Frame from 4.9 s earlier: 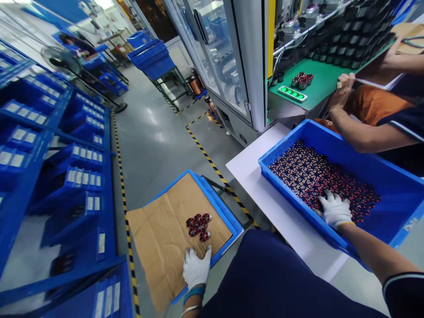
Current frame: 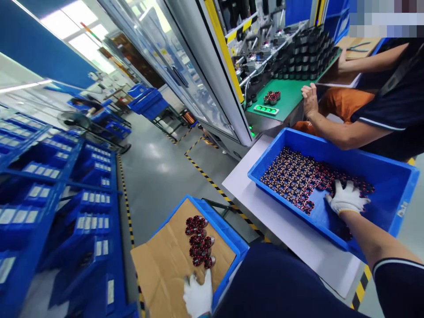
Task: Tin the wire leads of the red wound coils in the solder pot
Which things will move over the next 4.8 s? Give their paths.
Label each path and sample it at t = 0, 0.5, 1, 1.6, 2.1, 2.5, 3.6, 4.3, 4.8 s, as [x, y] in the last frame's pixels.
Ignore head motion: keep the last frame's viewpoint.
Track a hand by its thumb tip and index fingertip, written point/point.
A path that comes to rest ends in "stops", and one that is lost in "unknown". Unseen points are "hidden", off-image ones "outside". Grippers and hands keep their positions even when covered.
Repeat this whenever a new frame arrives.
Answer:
bunch of red wound coils: [344, 187] [341, 185] [340, 187] [341, 190] [341, 190] [341, 188] [188, 267] stops
left hand: [207, 261]/[197, 261] [276, 220]/[270, 203] [263, 187]/[265, 182] [278, 190]/[275, 187] [271, 182]/[270, 178] [224, 244]/[224, 238] [173, 291]/[176, 277] unknown
right hand: [328, 190]/[339, 181] [326, 191]/[335, 180] [326, 192]/[336, 183] [325, 192]/[336, 184] [324, 192]/[335, 185] [326, 189]/[338, 184] [189, 286]/[182, 268] [296, 203]/[313, 183] [330, 222]/[336, 202]

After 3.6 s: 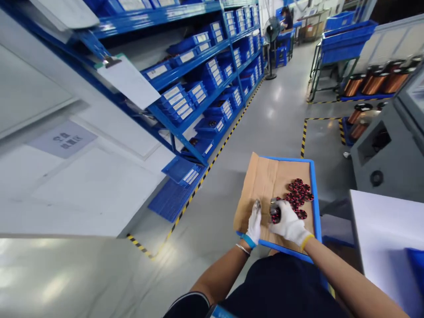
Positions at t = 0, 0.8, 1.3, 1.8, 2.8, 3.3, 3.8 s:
bunch of red wound coils: hidden hidden outside outside outside [415, 314] [318, 209]
right hand: [273, 225]/[275, 207] outside outside outside outside unknown

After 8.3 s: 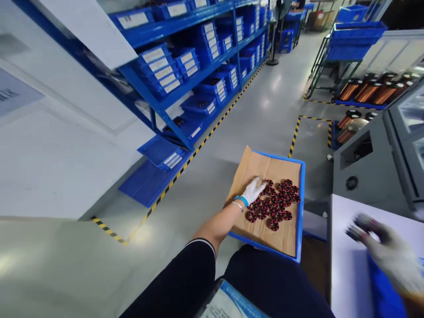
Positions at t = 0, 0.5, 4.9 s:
bunch of red wound coils: [307, 229] [276, 176] hidden
left hand: [265, 186]/[262, 178] [261, 187]/[263, 183] [268, 200]/[265, 189]

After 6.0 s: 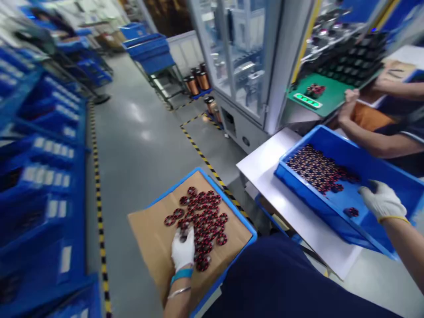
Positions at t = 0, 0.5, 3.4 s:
bunch of red wound coils: [351, 212] hidden [177, 241]
left hand: [191, 225]/[185, 225] [190, 232]/[189, 232] [172, 252]/[170, 243]

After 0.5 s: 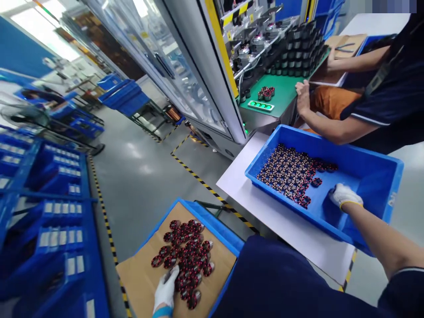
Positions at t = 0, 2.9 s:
left hand: [177, 268]/[177, 268] [159, 297]/[160, 285]

